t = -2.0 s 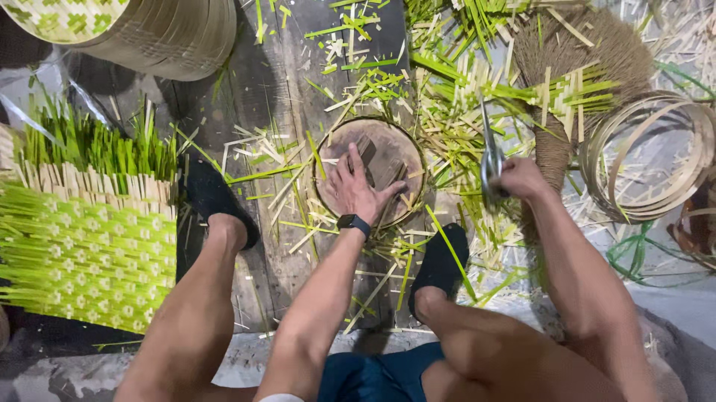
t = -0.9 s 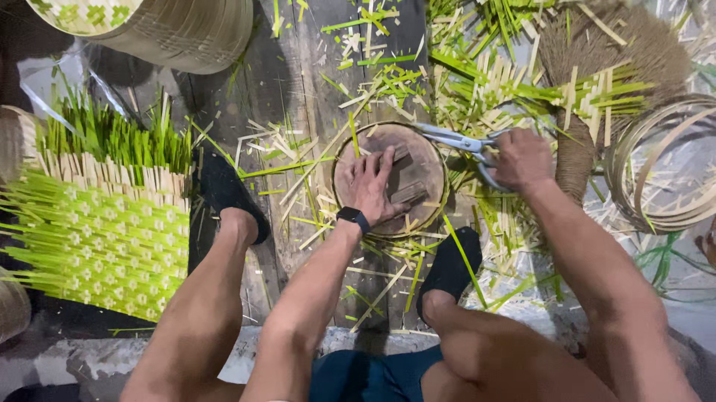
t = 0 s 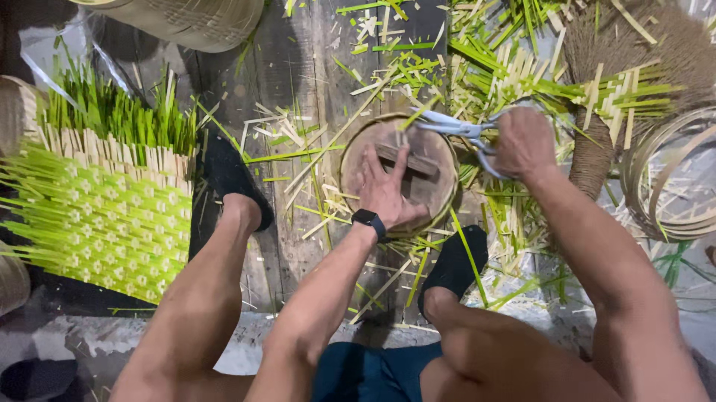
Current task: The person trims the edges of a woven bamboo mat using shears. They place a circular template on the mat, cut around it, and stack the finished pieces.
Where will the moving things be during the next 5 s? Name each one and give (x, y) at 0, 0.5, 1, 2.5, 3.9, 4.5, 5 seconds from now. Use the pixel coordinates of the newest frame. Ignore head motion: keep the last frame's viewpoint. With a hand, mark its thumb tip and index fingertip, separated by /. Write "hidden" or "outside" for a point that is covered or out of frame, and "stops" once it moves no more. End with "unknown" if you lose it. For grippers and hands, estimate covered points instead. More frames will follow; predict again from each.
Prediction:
large metal shears: (470, 131) (475, 148) (461, 129) (460, 129) (456, 123) (449, 115) (462, 125)
left hand: (424, 210)/(406, 144) (415, 217)/(412, 147) (360, 125)/(350, 135) (418, 187)/(398, 138) (396, 207)/(397, 142) (415, 149)/(356, 145) (426, 165)/(376, 134)
right hand: (487, 145)/(508, 130) (489, 158)/(488, 153) (479, 143)/(497, 119) (474, 141)/(494, 119) (469, 141)/(489, 117) (473, 131)/(490, 113) (476, 132)/(498, 118)

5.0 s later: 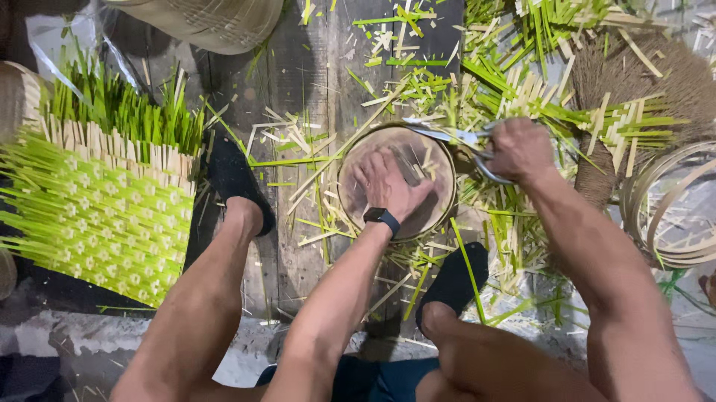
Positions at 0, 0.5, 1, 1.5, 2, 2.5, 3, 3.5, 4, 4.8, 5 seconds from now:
large metal shears: (468, 141) (471, 139) (467, 145) (529, 113) (530, 124) stops
round wooden template with handles: (396, 182) (399, 185) (399, 187) (415, 177) (424, 180) (398, 207) (408, 182) (407, 210) (410, 266) (391, 268) (343, 218)
round woven bamboo tray: (396, 184) (397, 186) (395, 190) (401, 187) (402, 190) (397, 195) (404, 164) (405, 169) (404, 151) (405, 150) (431, 137)
left hand: (431, 179)/(382, 145) (429, 199)/(400, 148) (421, 208)/(414, 152) (413, 135)/(403, 119) (420, 130)/(406, 128) (354, 163)/(346, 160) (387, 218)/(378, 222) (367, 196)/(353, 187) (368, 175)/(360, 152) (352, 197)/(349, 182) (383, 225)/(380, 187)
right hand: (481, 148)/(502, 135) (482, 147)/(505, 138) (492, 155)/(504, 146) (502, 160)/(526, 141) (444, 173)/(456, 172) (450, 203)/(456, 202) (451, 192)/(455, 197) (418, 187)/(466, 152) (451, 194)/(446, 171) (452, 218)/(444, 218) (446, 230)/(445, 224)

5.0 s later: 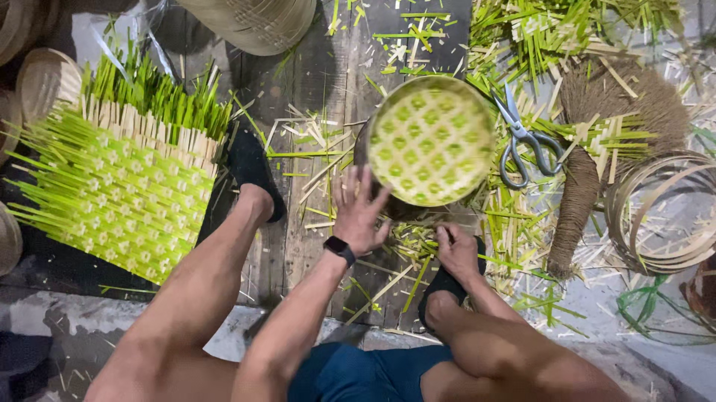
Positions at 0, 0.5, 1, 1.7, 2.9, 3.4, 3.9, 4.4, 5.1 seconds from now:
round woven bamboo tray: (430, 141) (430, 151) outside outside hidden hidden outside stops
green patterned woven bamboo mat: (129, 188) (129, 188) (129, 188) (129, 188) outside (421, 155) (417, 150) (396, 152) (429, 162)
thin bamboo hoop: hidden hidden hidden hidden hidden hidden hidden (682, 198) (613, 144)
left hand: (384, 220)/(383, 183) (406, 219)/(418, 201) outside (215, 13)/outside (78, 197)/(61, 182) (425, 247)/(439, 223) (358, 171)/(353, 165) (341, 163)/(328, 158) (468, 103)/(489, 106)
right hand: (440, 231)/(440, 226) (427, 235)/(431, 232) (425, 243)/(426, 238) (425, 239)/(426, 235) (447, 230)/(448, 226) (475, 182)/(476, 174) (470, 169)/(472, 160) (638, 228)/(651, 230) outside

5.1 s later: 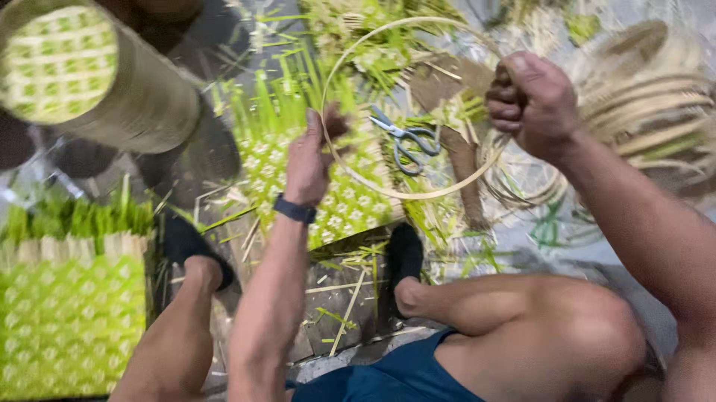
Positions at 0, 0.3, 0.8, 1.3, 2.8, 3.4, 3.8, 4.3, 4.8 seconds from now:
thin bamboo hoop: (414, 108) (374, 155) (325, 143) (348, 266) (334, 155) (317, 161) (328, 195) (328, 189) (329, 188)
left hand: (309, 117)/(331, 115) (278, 144)/(292, 166) (271, 151)/(285, 139) (297, 124)/(309, 178) (255, 147)/(255, 169) (242, 151)/(254, 165) (277, 205)/(271, 200) (278, 198)/(273, 198) (280, 199)/(274, 196)
right hand: (520, 60)/(517, 84) (429, 66)/(448, 98) (362, 167)/(361, 130) (323, 193)/(327, 184) (388, 105)/(388, 129) (379, 131)/(379, 138) (372, 171)/(373, 165) stops

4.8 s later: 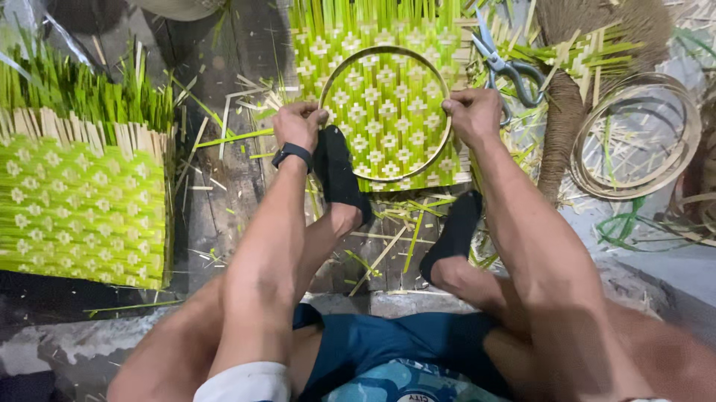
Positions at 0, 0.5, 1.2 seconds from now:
left hand: (322, 113)/(315, 106) (324, 117)/(318, 112) (374, 44)/(371, 44)
right hand: (448, 102)/(454, 95) (434, 109)/(445, 95) (359, 171)/(357, 137)

